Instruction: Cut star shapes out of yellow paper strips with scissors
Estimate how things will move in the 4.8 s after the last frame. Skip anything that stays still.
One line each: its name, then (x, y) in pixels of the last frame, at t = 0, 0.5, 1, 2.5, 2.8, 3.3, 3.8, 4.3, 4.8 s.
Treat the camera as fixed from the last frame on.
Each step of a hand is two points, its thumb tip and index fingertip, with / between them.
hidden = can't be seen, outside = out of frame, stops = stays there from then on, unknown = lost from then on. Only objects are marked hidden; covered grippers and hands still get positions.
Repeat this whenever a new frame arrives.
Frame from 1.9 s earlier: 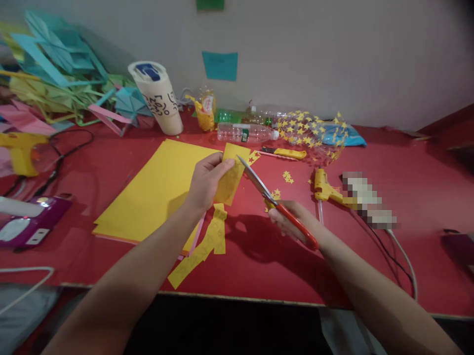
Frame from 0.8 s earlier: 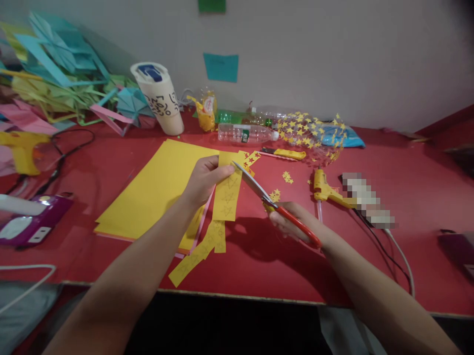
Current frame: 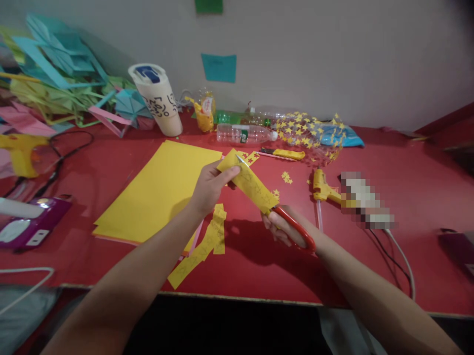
red-handled scissors: (275, 207) (274, 210) (274, 209) (272, 201) (272, 201) (281, 193) (276, 199) (269, 204) (269, 205)
yellow paper strip with drawn stars: (250, 181) (251, 182) (250, 182) (224, 176) (223, 177) (241, 155) (227, 151) (213, 158) (216, 163)
left hand: (240, 168)/(238, 174) (241, 167)/(241, 173) (241, 167)/(240, 174) (232, 163)/(233, 164) (232, 164)/(233, 166) (237, 164)/(237, 172) (234, 159)/(239, 178) (228, 158)/(233, 168) (231, 161)/(235, 176)
right hand: (262, 212)/(268, 227) (259, 211)/(268, 230) (257, 213)/(273, 229) (258, 211)/(277, 221) (258, 211)/(277, 222) (273, 191)/(276, 214) (267, 203)/(273, 223) (257, 213)/(272, 226) (259, 214)/(272, 227)

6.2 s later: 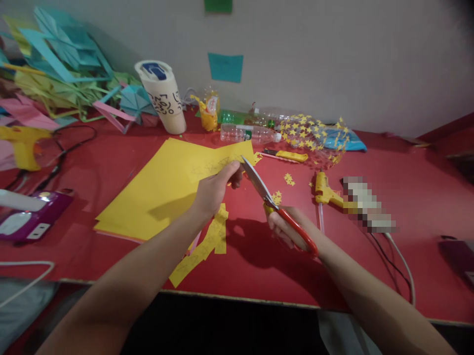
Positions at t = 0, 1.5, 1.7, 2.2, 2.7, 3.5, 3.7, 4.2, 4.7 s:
yellow paper strip with drawn stars: (221, 163) (218, 159) (222, 159) (227, 170) (230, 173) (227, 173) (226, 168) (214, 139) (222, 137)
left hand: (236, 161)/(238, 177) (236, 160)/(236, 172) (233, 159)/(234, 173) (246, 162)/(244, 184) (244, 172)/(247, 188) (245, 168)/(250, 180) (240, 163)/(246, 180) (226, 156)/(227, 164) (231, 160)/(234, 163)
right hand: (267, 211)/(276, 229) (263, 212)/(276, 227) (265, 212)/(275, 227) (268, 213)/(272, 230) (264, 218)/(265, 235) (257, 218)/(272, 234) (257, 216)/(273, 231) (256, 219)/(274, 231) (259, 221)/(275, 230)

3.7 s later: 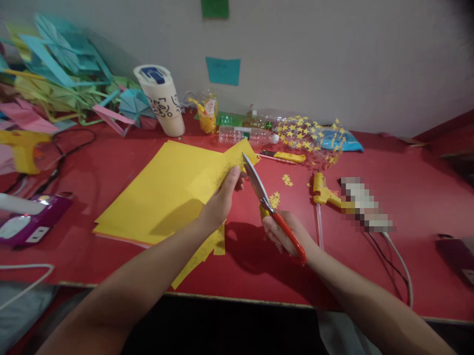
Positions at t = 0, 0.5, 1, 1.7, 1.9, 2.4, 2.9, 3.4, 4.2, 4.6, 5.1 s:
yellow paper strip with drawn stars: (224, 170) (211, 141) (220, 140) (220, 141) (221, 141) (220, 142) (220, 141) (220, 141) (219, 159) (221, 162) (223, 162)
left hand: (238, 165)/(244, 182) (224, 158)/(225, 166) (229, 162)/(232, 165) (229, 163)/(230, 164) (229, 163)/(231, 165) (229, 164)/(229, 167) (228, 165)/(231, 166) (227, 165)/(231, 166) (234, 167)/(237, 176) (235, 168)/(238, 175) (236, 169)/(242, 176)
right hand: (255, 217)/(271, 232) (254, 219)/(272, 231) (257, 222)/(273, 231) (258, 221)/(275, 231) (257, 220)/(275, 231) (260, 218)/(274, 231) (258, 220)/(274, 232) (255, 222)/(273, 230) (264, 217)/(273, 231) stops

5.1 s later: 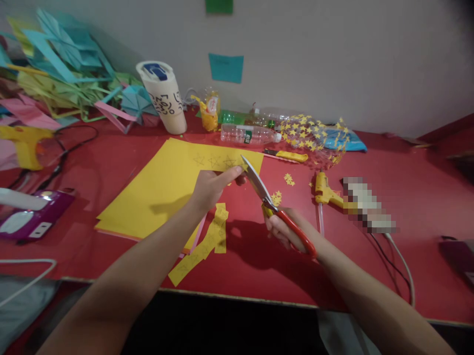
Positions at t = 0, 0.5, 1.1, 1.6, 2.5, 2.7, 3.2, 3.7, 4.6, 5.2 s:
yellow paper strip with drawn stars: (225, 160) (226, 160) (224, 155) (231, 146) (235, 141) (238, 135) (252, 134) (253, 136) (262, 146) (262, 148)
left hand: (238, 167)/(244, 175) (238, 167)/(244, 175) (238, 166)/(240, 173) (240, 161)/(240, 172) (240, 164)/(236, 173) (244, 165)/(243, 173) (237, 163)/(236, 169) (238, 162)/(237, 171) (235, 163)/(233, 170) (234, 162)/(232, 169)

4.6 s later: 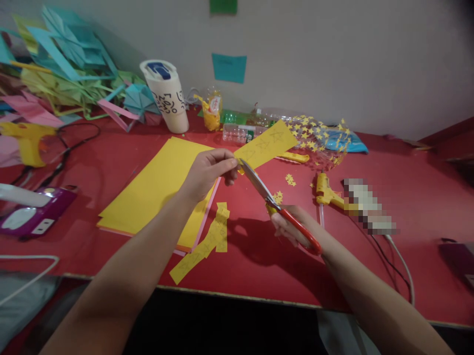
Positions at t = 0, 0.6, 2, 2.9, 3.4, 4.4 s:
yellow paper strip with drawn stars: (265, 146) (265, 148) (250, 137) (247, 138) (245, 138) (264, 150)

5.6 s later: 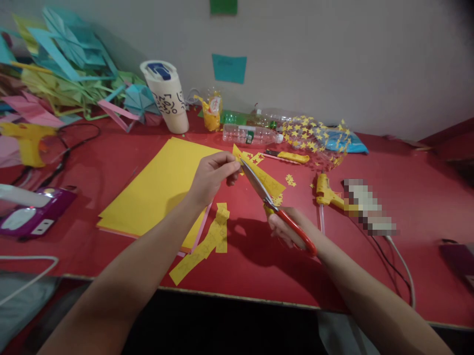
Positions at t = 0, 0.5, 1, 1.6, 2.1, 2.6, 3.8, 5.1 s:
yellow paper strip with drawn stars: (261, 176) (261, 175) (261, 176) (266, 165) (270, 170) (273, 159) stops

